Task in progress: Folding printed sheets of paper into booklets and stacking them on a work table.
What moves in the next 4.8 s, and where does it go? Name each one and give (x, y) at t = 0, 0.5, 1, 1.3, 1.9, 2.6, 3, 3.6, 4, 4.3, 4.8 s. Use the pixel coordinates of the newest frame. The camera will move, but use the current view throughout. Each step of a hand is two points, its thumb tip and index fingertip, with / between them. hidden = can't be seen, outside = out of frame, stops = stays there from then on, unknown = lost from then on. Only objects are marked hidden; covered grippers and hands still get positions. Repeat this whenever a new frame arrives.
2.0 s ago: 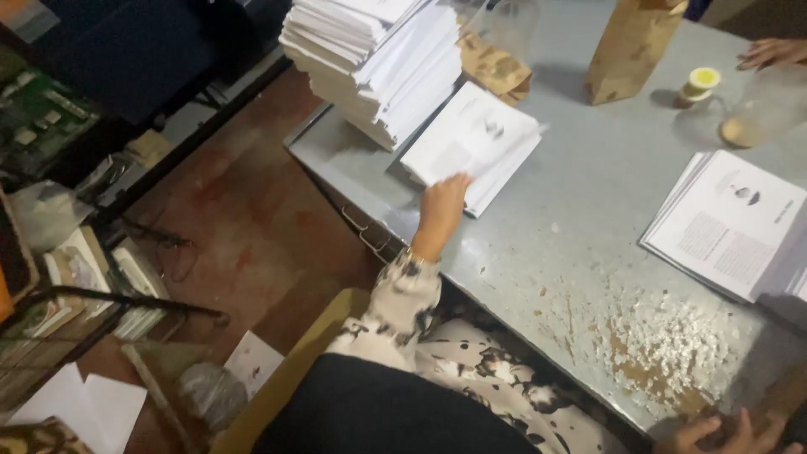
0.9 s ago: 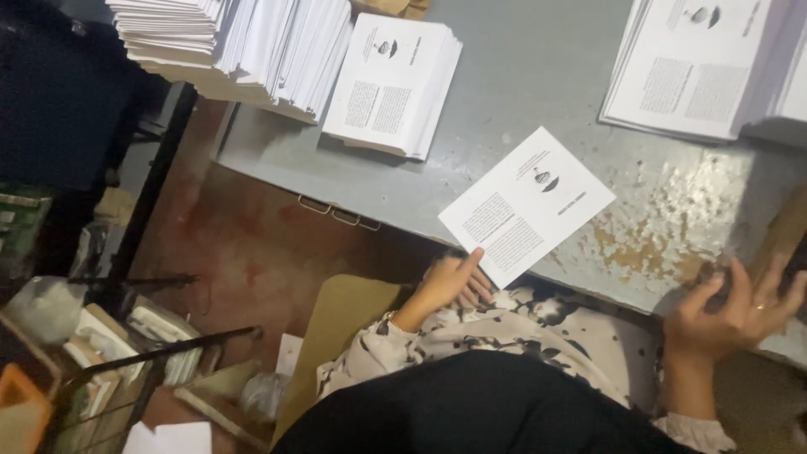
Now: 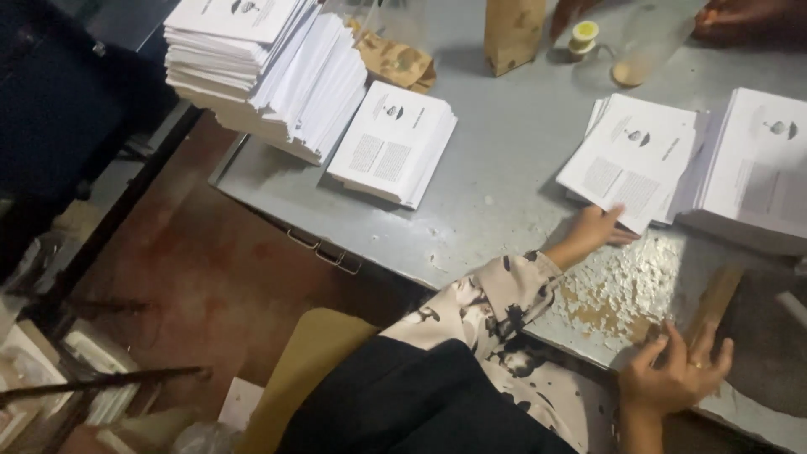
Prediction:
folded printed sheet: (386, 139) (386, 139) (386, 139) (389, 140) (452, 226) (484, 225) (492, 269) (515, 277) (594, 156) (625, 160) (625, 160)
left hand: (627, 212)/(629, 214) (428, 180)/(421, 168) (415, 181)/(400, 168) (404, 177)/(400, 167) (381, 248)/(390, 233) (430, 264)/(432, 248) (506, 359)/(511, 341) (480, 307)/(486, 322) (583, 208)/(592, 213) (558, 222)/(567, 228) (413, 171)/(394, 160)

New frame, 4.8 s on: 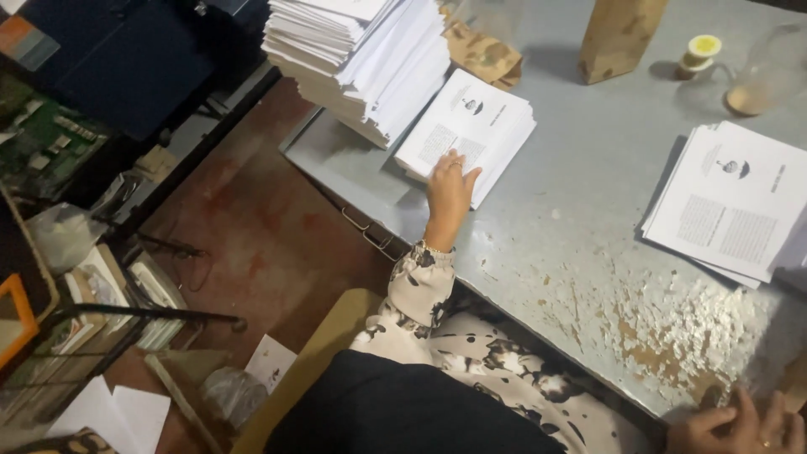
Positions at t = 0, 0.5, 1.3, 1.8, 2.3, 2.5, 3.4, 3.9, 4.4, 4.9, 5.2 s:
folded printed sheet: (460, 131) (476, 141) (562, 270) (573, 290) (586, 343) (589, 345) (606, 326) (620, 311) (627, 302) (619, 348) (621, 363)
left hand: (480, 172)/(462, 157) (457, 156)/(454, 162) (481, 269)/(492, 261) (492, 272)/(505, 273) (525, 331)/(536, 305) (508, 370)/(541, 330) (529, 358)/(571, 300) (555, 344)/(564, 271) (552, 315)/(557, 276) (555, 323)/(564, 308) (559, 333)/(569, 300)
right hand: (732, 411)/(742, 391) (740, 415)/(740, 401) (739, 413)/(743, 396) (737, 412)/(743, 397) (738, 417)/(742, 391) (736, 419)/(744, 392) (729, 409)/(730, 386) (716, 416)/(712, 429) (710, 439)/(723, 422) (725, 421)/(737, 398) (724, 418)/(742, 395)

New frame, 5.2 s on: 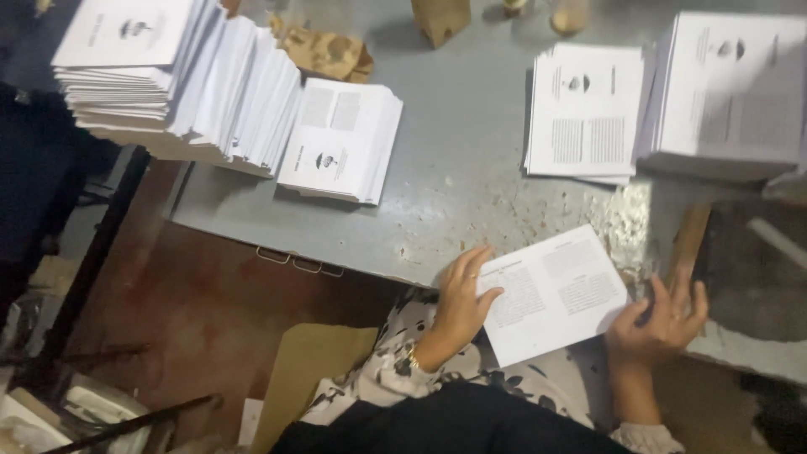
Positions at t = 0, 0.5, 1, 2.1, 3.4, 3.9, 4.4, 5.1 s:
folded printed sheet: (552, 294) (547, 298) (518, 182) (574, 114) hidden hidden hidden hidden
small stack of folded printed sheets: (584, 115) (584, 115) (584, 115) (584, 115) (551, 104) (552, 106) (543, 101) (540, 115)
left hand: (494, 288)/(491, 254) (504, 334)/(507, 326) (459, 239)/(476, 212) (505, 142)/(509, 131) (483, 117)/(485, 109) (484, 117)/(485, 111) (498, 121)/(482, 102) (484, 115)/(481, 111)
right hand: (650, 304)/(655, 278) (650, 306)/(661, 283) (650, 311)/(659, 287) (582, 206)/(589, 181) (533, 141)/(587, 111) (541, 137)/(594, 115) (555, 128)/(592, 112) (553, 142)/(569, 131)

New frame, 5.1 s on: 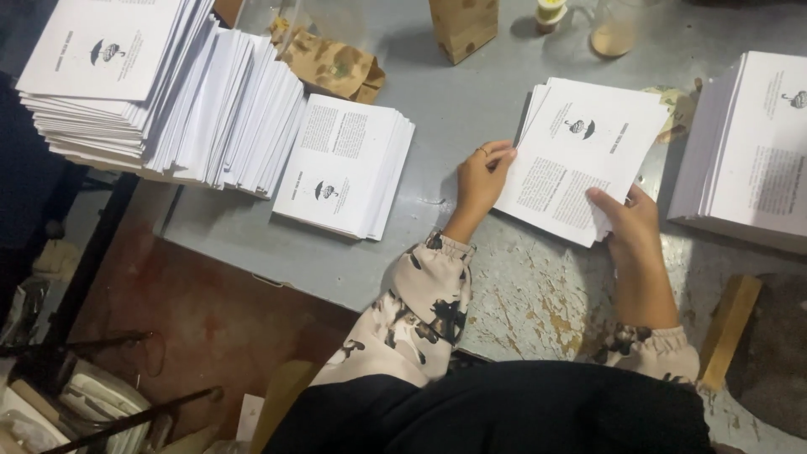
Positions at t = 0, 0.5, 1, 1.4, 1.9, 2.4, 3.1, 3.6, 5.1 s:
small stack of folded printed sheets: (580, 161) (598, 133) (589, 163) (590, 178) (592, 167) (588, 171) (593, 161) (584, 141) (589, 135)
left hand: (513, 152)/(510, 144) (528, 156)/(520, 135) (506, 186)/(512, 126) (525, 172)/(517, 154) (527, 167)/(515, 143) (521, 169)/(511, 144) (533, 168)/(517, 147) (527, 163)/(513, 145) (533, 154)/(536, 136)
right hand: (592, 192)/(611, 176) (595, 188)/(621, 161) (628, 191)/(672, 160) (629, 190)/(668, 161) (618, 197)/(680, 168) (602, 223)/(686, 173) (615, 191)/(647, 150) (598, 190)/(616, 157) (654, 189)/(639, 167)

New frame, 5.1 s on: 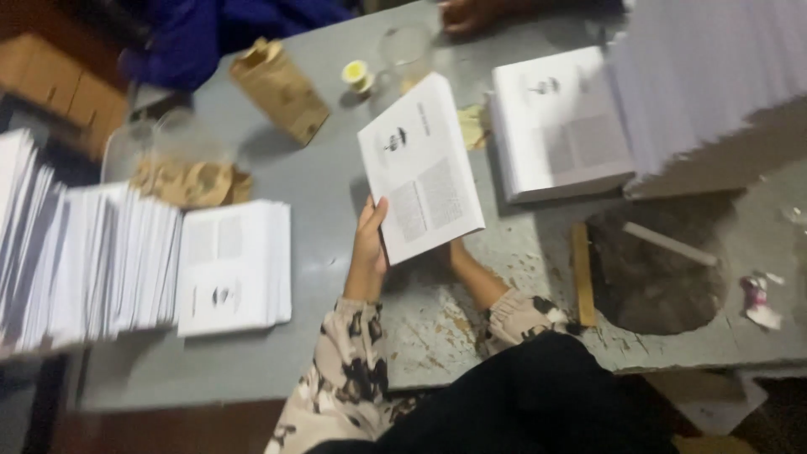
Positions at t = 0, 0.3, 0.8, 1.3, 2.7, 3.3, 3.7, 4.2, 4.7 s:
small stack of folded printed sheets: (421, 169) (524, 121) (573, 126) (543, 126) stops
folded printed sheet: (227, 270) (227, 270) (227, 270) (227, 270) (208, 267) (355, 276) (354, 270) (386, 271) (382, 264)
left hand: (386, 199)/(387, 184) (472, 155)/(468, 140) (545, 136)/(515, 125) (531, 139)/(511, 126) (189, 323)/(178, 320) (256, 328)/(247, 327) (268, 337)/(285, 353) (321, 335)/(295, 305) (351, 330)/(303, 308)
right hand: (491, 191)/(478, 177) (463, 196)/(457, 177) (418, 225)/(407, 211) (410, 235)/(399, 224) (383, 236)/(377, 228) (405, 261)/(393, 253) (401, 256)/(404, 249) (421, 236)/(407, 246) (398, 321)/(405, 289)

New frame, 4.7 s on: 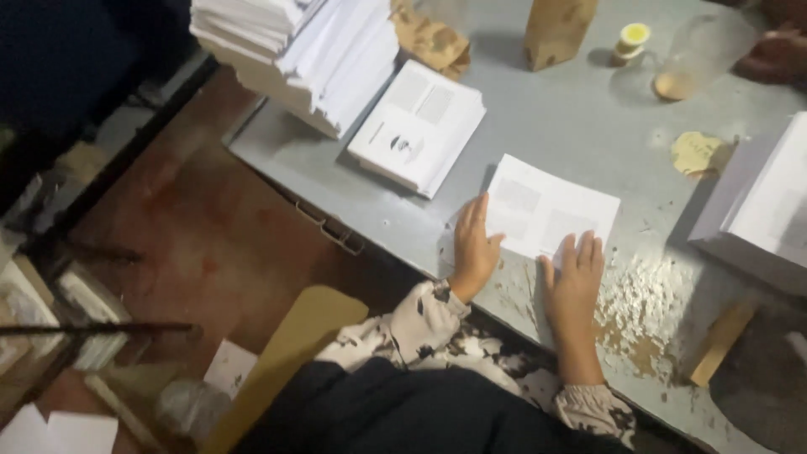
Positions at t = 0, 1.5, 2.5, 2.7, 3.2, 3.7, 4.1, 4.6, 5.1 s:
folded printed sheet: (550, 211) (541, 284) (540, 279) (534, 276) (535, 275) (548, 272) (642, 327) (591, 311) (545, 288)
left hand: (502, 240)/(484, 196) (494, 292)/(469, 263) (494, 284)/(473, 279) (493, 283)/(471, 278) (472, 299)/(471, 277) (486, 281)/(483, 286) (538, 362)/(558, 327) (561, 354)/(587, 327) (564, 336)/(568, 316)
right hand: (543, 261)/(571, 240) (502, 320)/(517, 289) (517, 305)/(516, 279) (537, 297)/(531, 273) (565, 279)/(580, 257) (575, 324)/(606, 300) (507, 376)/(549, 340) (601, 360)/(633, 358) (562, 343)/(561, 327)

